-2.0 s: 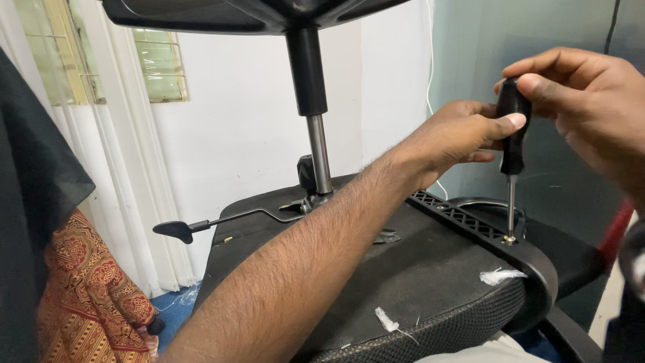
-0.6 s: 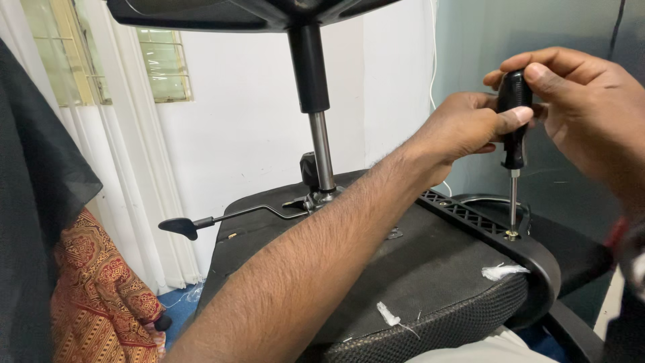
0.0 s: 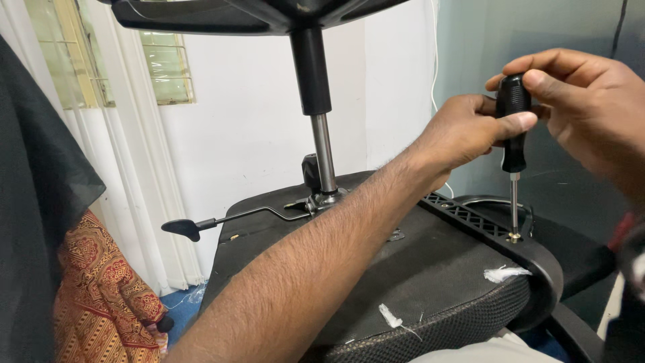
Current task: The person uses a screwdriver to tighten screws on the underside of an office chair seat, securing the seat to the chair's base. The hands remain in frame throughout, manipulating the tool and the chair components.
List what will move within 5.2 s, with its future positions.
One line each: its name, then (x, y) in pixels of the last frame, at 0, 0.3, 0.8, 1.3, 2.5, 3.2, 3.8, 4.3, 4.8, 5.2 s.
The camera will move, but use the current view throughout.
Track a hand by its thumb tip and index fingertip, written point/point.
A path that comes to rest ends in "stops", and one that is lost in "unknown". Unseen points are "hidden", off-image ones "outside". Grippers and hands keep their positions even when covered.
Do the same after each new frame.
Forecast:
left hand: (527, 120)/(504, 125) (538, 125)/(503, 131) (531, 121)/(503, 129) (543, 127)/(511, 120) (531, 119)/(509, 114) (560, 124)/(518, 122) (548, 133)/(512, 128) (546, 124)/(513, 123) (538, 126)/(522, 129) (544, 120)/(518, 120)
right hand: (531, 79)/(512, 76) (516, 87)/(518, 76) (521, 87)/(516, 76) (552, 73)/(531, 76) (542, 75)/(527, 71) (534, 73)/(528, 71) (533, 81)/(525, 73) (538, 71)/(521, 74) (540, 72)/(519, 71) (531, 71)/(530, 62)

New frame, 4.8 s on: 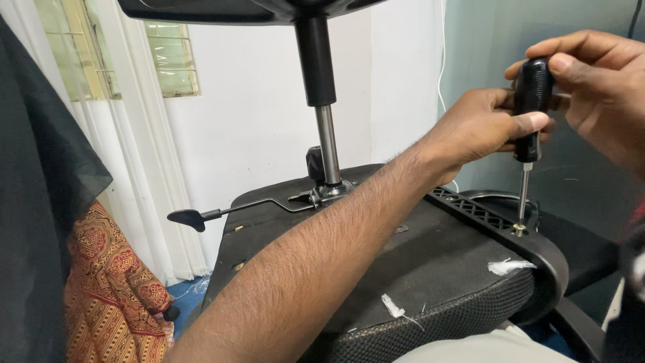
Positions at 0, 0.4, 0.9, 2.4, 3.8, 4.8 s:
left hand: (551, 117)/(533, 122) (557, 111)/(530, 112) (559, 127)/(520, 118) (539, 115)/(524, 108) (551, 130)/(513, 124) (541, 128)/(524, 122)
right hand: (555, 61)/(533, 61) (546, 60)/(544, 51) (542, 71)/(540, 60) (539, 66)/(539, 51) (529, 73)/(534, 54) (554, 64)/(536, 53)

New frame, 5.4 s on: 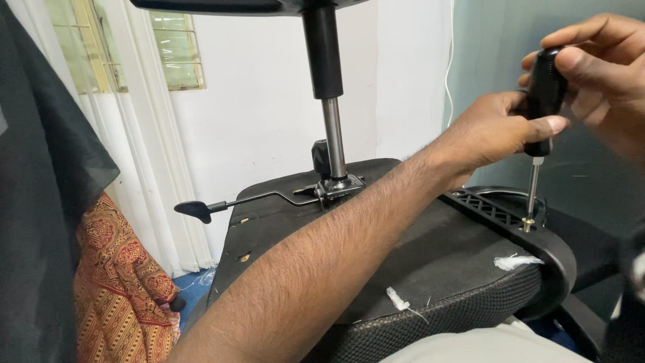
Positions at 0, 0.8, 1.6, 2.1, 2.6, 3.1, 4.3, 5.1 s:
left hand: (560, 124)/(546, 129) (552, 130)/(534, 117) (558, 107)/(537, 111) (563, 110)/(536, 119) (555, 118)/(523, 110) (555, 123)/(536, 118) (564, 126)/(530, 120) (563, 128)/(522, 125)
right hand: (562, 54)/(548, 46) (568, 55)/(546, 49) (565, 47)/(548, 43) (555, 60)/(544, 50) (546, 57)/(550, 44) (576, 52)/(548, 45) (542, 65)/(552, 44) (540, 69)/(545, 44)

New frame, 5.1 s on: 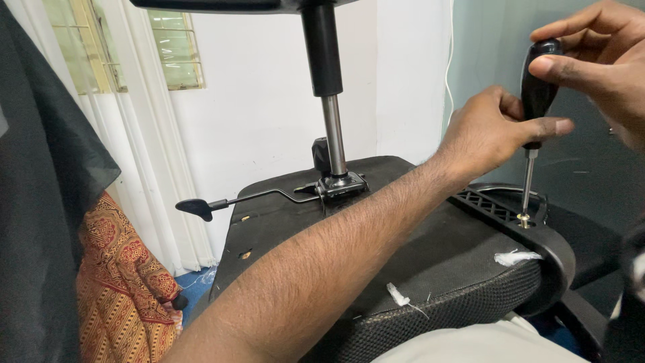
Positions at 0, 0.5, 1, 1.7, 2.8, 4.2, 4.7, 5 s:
left hand: (562, 124)/(521, 122) (547, 130)/(511, 129) (544, 132)/(522, 122) (558, 144)/(526, 132) (543, 139)/(522, 127) (546, 138)/(512, 124) (544, 136)/(511, 123) (537, 130)/(526, 121)
right hand: (538, 66)/(542, 41) (537, 68)/(533, 43) (542, 64)/(528, 43) (545, 69)/(528, 48) (538, 69)/(522, 46) (528, 73)/(529, 43) (534, 65)/(527, 43) (537, 65)/(533, 40)

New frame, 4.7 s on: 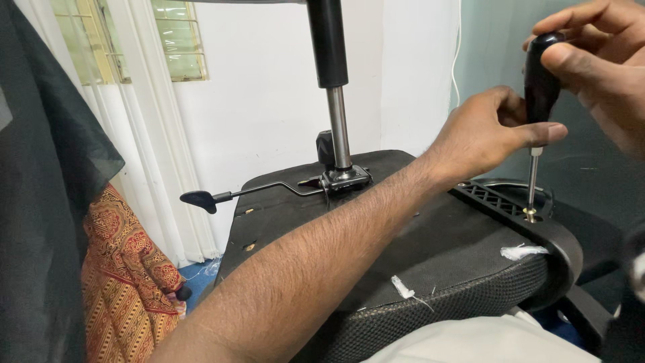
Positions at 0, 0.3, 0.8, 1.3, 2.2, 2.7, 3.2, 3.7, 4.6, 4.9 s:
black-handled screwdriver: (537, 124) (537, 122) (539, 122) (535, 122) (528, 126) (523, 129) (525, 130) (521, 135) stops
left hand: (555, 131)/(521, 117) (548, 124)/(536, 115) (560, 127)/(536, 106) (564, 133)/(527, 127) (551, 117)/(526, 100) (544, 112)/(518, 104) (541, 112)/(521, 104) (541, 113)/(514, 104) (541, 121)/(505, 108) (534, 112)/(515, 107)
right hand: (548, 55)/(541, 33) (552, 56)/(548, 30) (542, 64)/(541, 32) (531, 67)/(537, 38) (547, 56)/(533, 41) (535, 60)/(521, 46) (530, 59)/(522, 42) (521, 66)/(518, 52) (517, 79)/(508, 64) (533, 64)/(519, 52)

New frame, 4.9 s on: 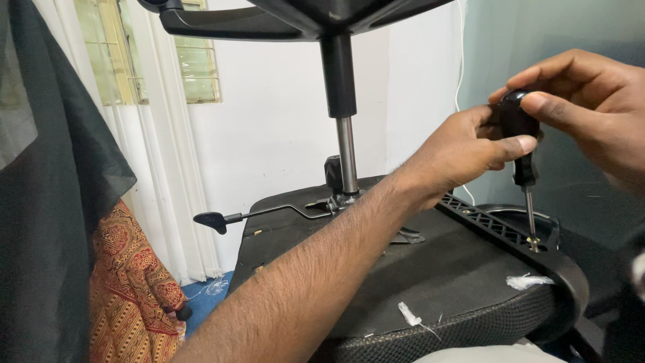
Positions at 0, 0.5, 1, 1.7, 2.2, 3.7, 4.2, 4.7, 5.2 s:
black-handled screwdriver: (524, 164) (524, 165) (528, 164) (528, 163) (529, 162) (529, 162) (532, 160) (564, 144) (605, 142)
brass screw with washer: (534, 244) (534, 244) (531, 243) (531, 243) (531, 243) (531, 242) (532, 243) (531, 228) (530, 214)
left hand: (534, 143)/(517, 136) (536, 146)/(517, 130) (540, 149)/(511, 126) (544, 158)/(526, 145) (543, 161)/(533, 145) (554, 172)/(522, 156) (555, 176)/(514, 164) (535, 247)/(525, 230) (540, 201)/(516, 209)
right hand: (532, 99)/(518, 88) (522, 109)/(514, 90) (521, 112)/(516, 91) (539, 103)/(522, 89) (535, 102)/(521, 84) (514, 119)/(516, 91) (519, 116)/(522, 87) (603, 78)/(587, 62) (621, 98)/(615, 87)

